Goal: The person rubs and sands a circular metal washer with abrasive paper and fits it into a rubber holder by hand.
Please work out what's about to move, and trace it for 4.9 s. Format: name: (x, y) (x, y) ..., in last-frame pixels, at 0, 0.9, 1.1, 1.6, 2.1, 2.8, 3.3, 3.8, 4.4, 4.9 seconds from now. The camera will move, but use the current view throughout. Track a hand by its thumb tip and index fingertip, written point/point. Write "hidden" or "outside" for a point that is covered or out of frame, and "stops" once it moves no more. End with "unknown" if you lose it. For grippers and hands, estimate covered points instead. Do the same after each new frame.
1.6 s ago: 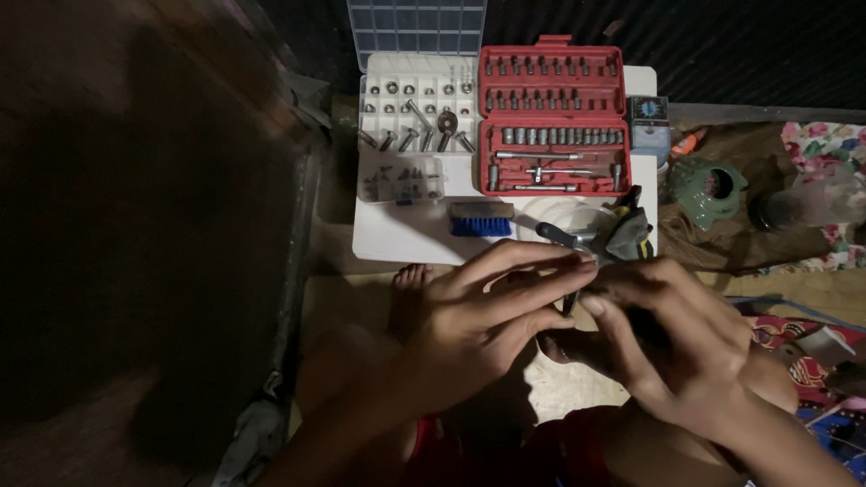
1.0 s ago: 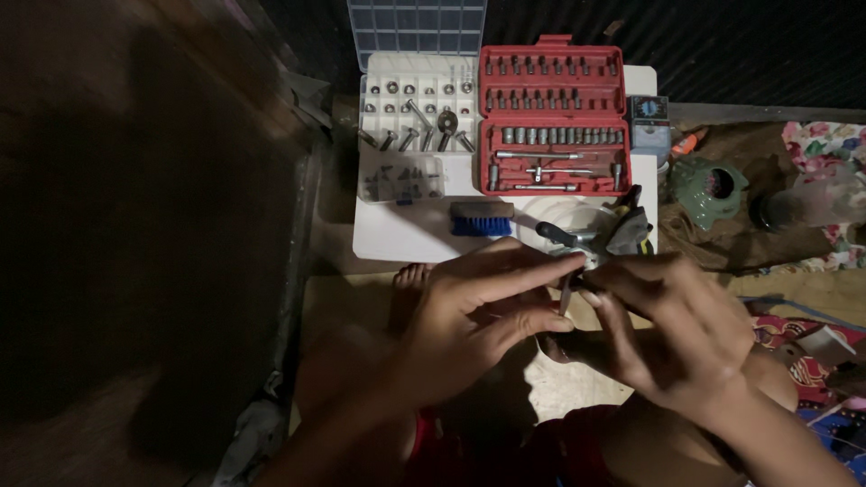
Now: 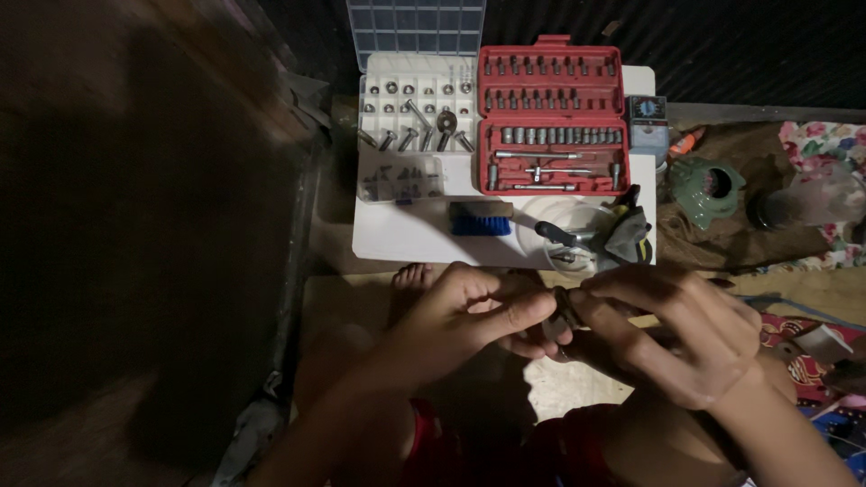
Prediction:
large metal washer: (559, 318) (551, 322) (551, 324) (552, 328) (552, 327) (552, 324) (556, 305) (554, 296) (562, 298) (577, 300)
folded brown sandpaper: (574, 308) (566, 314) (566, 316) (570, 318) (568, 318) (568, 313) (569, 313) (569, 304) (580, 312) (659, 288)
left hand: (543, 305)/(562, 323) (544, 300)/(556, 328) (547, 302)/(554, 335) (550, 304)/(553, 334) (550, 304)/(552, 341) (548, 302)/(553, 333) (549, 311)/(565, 308) (549, 324)/(567, 285) (565, 339)/(578, 269) (559, 327)/(586, 271)
right hand: (593, 323)/(588, 302) (588, 325)/(593, 318) (590, 321)/(601, 321) (598, 317)/(613, 323) (584, 310)/(595, 306) (588, 306)/(585, 294) (578, 313)/(588, 300) (586, 312)/(595, 298) (590, 323)/(594, 295) (657, 294)/(663, 282)

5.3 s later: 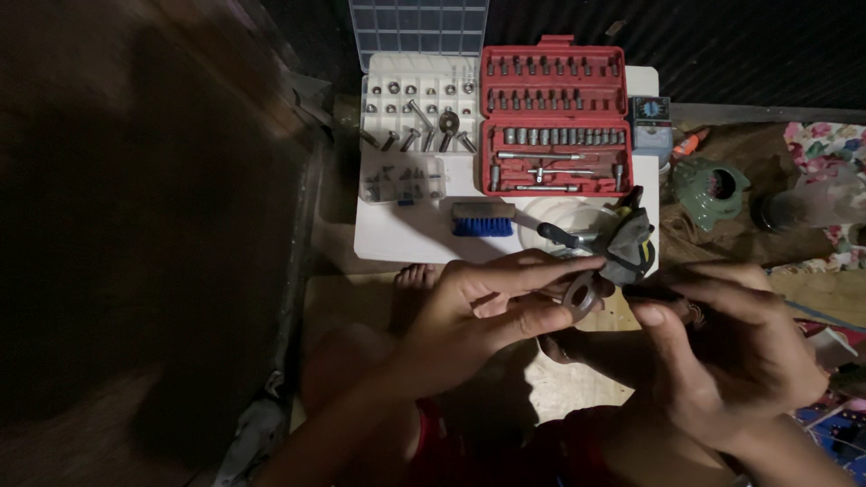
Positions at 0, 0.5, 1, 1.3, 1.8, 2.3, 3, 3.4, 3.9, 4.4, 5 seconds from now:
large metal washer: (580, 295) (587, 303) (587, 305) (596, 295) (595, 297) (589, 292) (595, 290) (599, 297) (599, 292) stops
folded brown sandpaper: (652, 294) (617, 288) (612, 299) (625, 278) (613, 279) (604, 287) (612, 276) (617, 282) (617, 279) (606, 310) (608, 297)
left hand: (564, 317)/(592, 264) (575, 330)/(594, 290) (575, 328)/(592, 285) (579, 320)/(599, 268) (583, 317)/(601, 291) (579, 312)/(595, 289) (580, 321)/(590, 286) (577, 324)/(591, 279) (575, 320)/(588, 276) (579, 322)/(599, 270) (583, 333)/(590, 256)
right hand: (647, 297)/(679, 275) (621, 288)/(643, 272) (622, 297)/(638, 290) (640, 265)/(649, 258) (632, 265)/(630, 243) (627, 270)/(623, 252) (626, 271)/(625, 250) (634, 266)/(637, 253) (629, 271)/(629, 255) (623, 293)/(626, 280) (628, 287)/(631, 276)

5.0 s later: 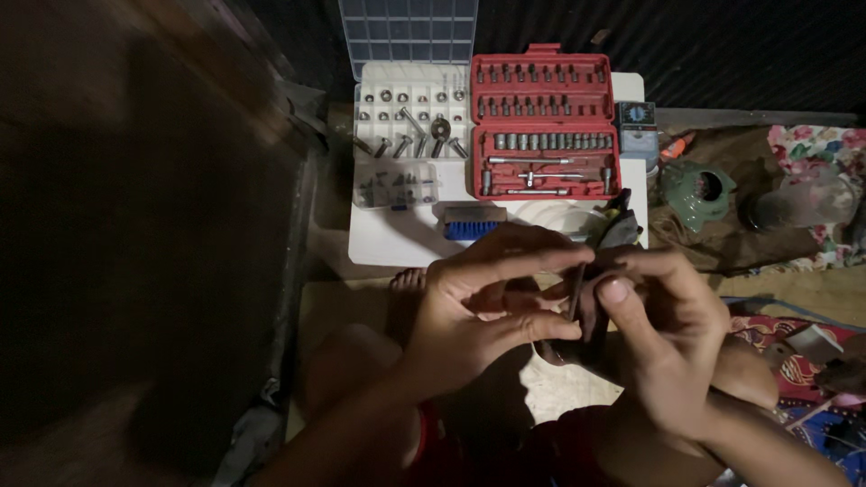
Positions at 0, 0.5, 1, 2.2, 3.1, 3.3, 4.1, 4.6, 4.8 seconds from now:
large metal washer: (576, 292) (577, 283) (583, 298) (567, 299) (569, 299) (570, 301) (566, 308) (567, 323) (567, 326)
folded brown sandpaper: (594, 298) (602, 284) (610, 293) (603, 300) (608, 295) (606, 305) (599, 305) (600, 307) (596, 315)
left hand: (568, 332)/(572, 258) (560, 316)/(574, 258) (566, 331)/(590, 274) (557, 315)/(568, 269) (556, 319)/(572, 266) (556, 320)/(571, 270) (568, 333)/(573, 282) (566, 328)/(579, 292) (564, 327)/(580, 294)
right hand: (612, 287)/(615, 276) (623, 276)/(625, 277) (628, 285)/(627, 278) (608, 283)/(604, 288) (623, 280)/(623, 284) (618, 285)/(619, 288) (612, 302)/(617, 302) (615, 308)/(616, 305) (611, 308)/(614, 311)

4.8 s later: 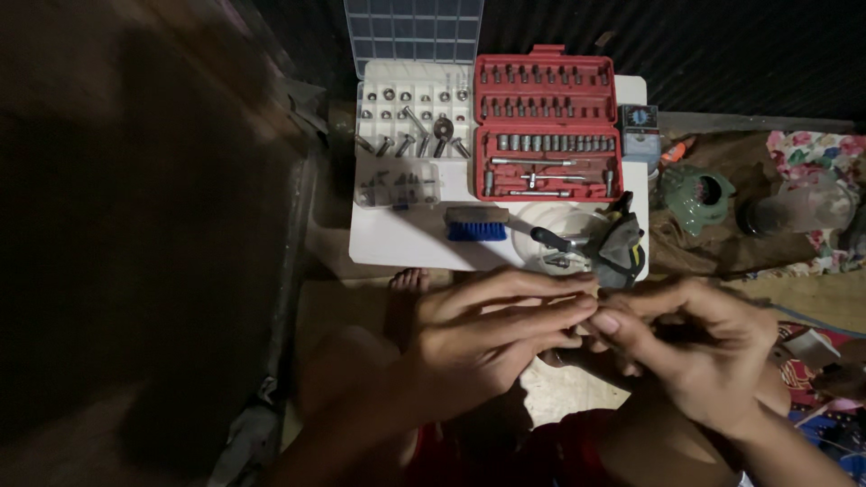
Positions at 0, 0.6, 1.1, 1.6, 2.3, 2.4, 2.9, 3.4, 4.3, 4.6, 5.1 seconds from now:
large metal washer: (574, 329) (574, 322) (585, 310) (588, 308) (577, 275) (575, 273) (568, 283) (562, 280) (559, 287) (567, 309) (571, 296)
folded brown sandpaper: (599, 317) (604, 308) (618, 302) (615, 324) (607, 288) (603, 286) (593, 282) (593, 277) (592, 276) (590, 280) (631, 260)
left hand: (570, 329)/(588, 297) (571, 330)/(585, 294) (574, 335)/(589, 279) (573, 330)/(588, 278) (555, 298)/(575, 245) (552, 293)/(570, 247) (533, 291)/(563, 259) (556, 305)/(563, 258) (544, 299)/(553, 260) (549, 306)/(558, 287) (554, 303)/(558, 266)
right hand: (616, 310)/(618, 312) (620, 306)/(625, 305) (629, 310)/(649, 306) (626, 328)/(655, 310) (608, 294)/(623, 283) (600, 292)/(617, 284) (592, 287)/(610, 266) (590, 286)/(593, 275) (588, 286)/(593, 281) (592, 283)/(602, 273) (637, 237)/(624, 244)

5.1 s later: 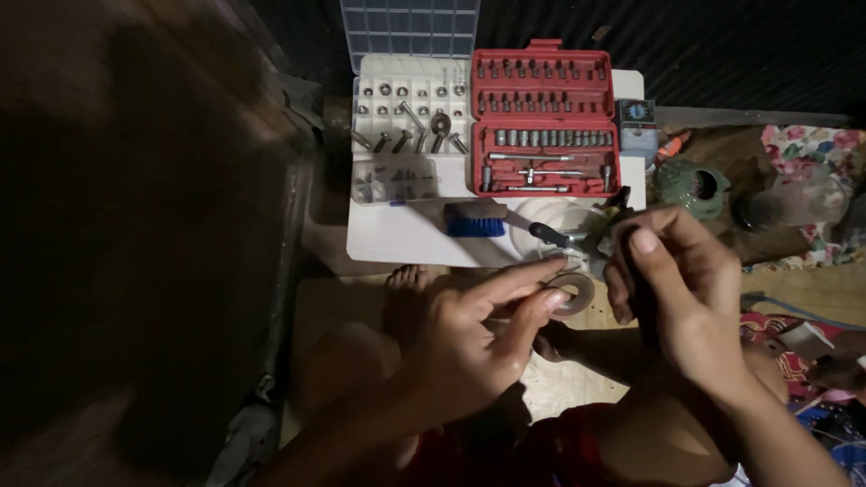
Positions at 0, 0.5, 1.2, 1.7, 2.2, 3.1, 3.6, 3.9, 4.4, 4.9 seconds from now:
large metal washer: (570, 294) (559, 303) (557, 296) (533, 269) (549, 269) (550, 285) (551, 288) (551, 286) (559, 289) (572, 279)
folded brown sandpaper: (629, 257) (581, 271) (586, 266) (609, 257) (576, 277) (584, 279) (584, 278) (583, 276) (605, 241) (635, 264)
left hand: (552, 301)/(556, 263) (551, 296)/(559, 276) (543, 291)/(556, 274) (519, 273)/(525, 248) (538, 284)/(543, 255) (541, 295)/(551, 273) (538, 292)/(548, 268) (537, 296)/(548, 275) (549, 296)/(560, 272) (560, 299)/(557, 286)
right hand: (635, 234)/(622, 242) (587, 272)/(580, 252) (586, 271)/(590, 238) (614, 261)/(617, 245) (584, 283)/(592, 261) (579, 280)/(572, 277) (577, 281)/(569, 273) (582, 279)/(576, 263) (618, 247)/(597, 258) (601, 276)/(619, 285)

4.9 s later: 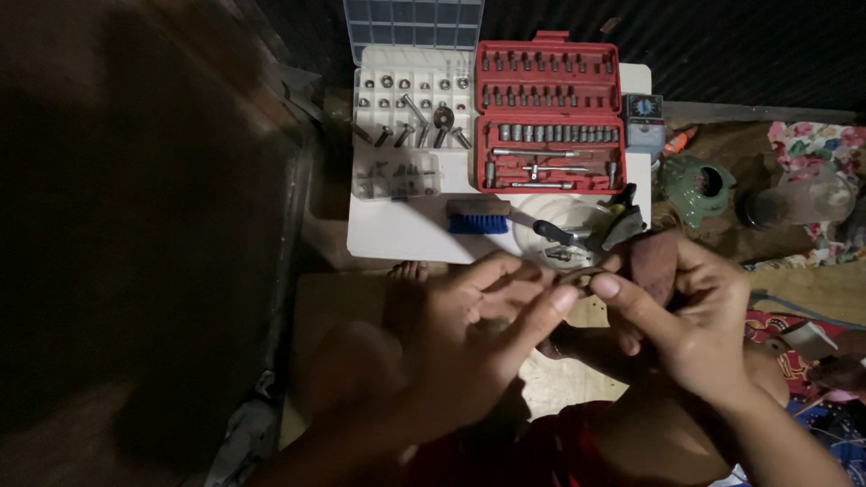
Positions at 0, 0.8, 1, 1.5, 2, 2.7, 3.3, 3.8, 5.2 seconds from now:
large metal washer: (579, 279) (561, 278) (565, 289) (556, 293) (560, 291) (588, 301) (585, 296) (565, 250) hidden
folded brown sandpaper: (654, 266) (585, 292) (596, 289) (621, 185) (612, 212) (600, 247) stops
grey and yellow cloth: (621, 223) (621, 223) (621, 223) (621, 223) (621, 223) (633, 262) (700, 236) (605, 332) (594, 353)
left hand: (568, 299)/(565, 286) (545, 280)/(557, 254) (544, 288)/(562, 259) (539, 283)/(553, 274) (530, 270)/(556, 266) (465, 227)/(588, 272) (498, 240)/(592, 270) (546, 267)/(561, 227) (571, 322)/(582, 288)
right hand: (608, 276)/(626, 285) (584, 294)/(566, 254) (590, 287)/(575, 255) (622, 205)/(627, 184) (574, 255)/(578, 236) (615, 240)/(623, 230) (753, 245)/(758, 236) (619, 283)/(627, 241) (609, 312)/(608, 283)

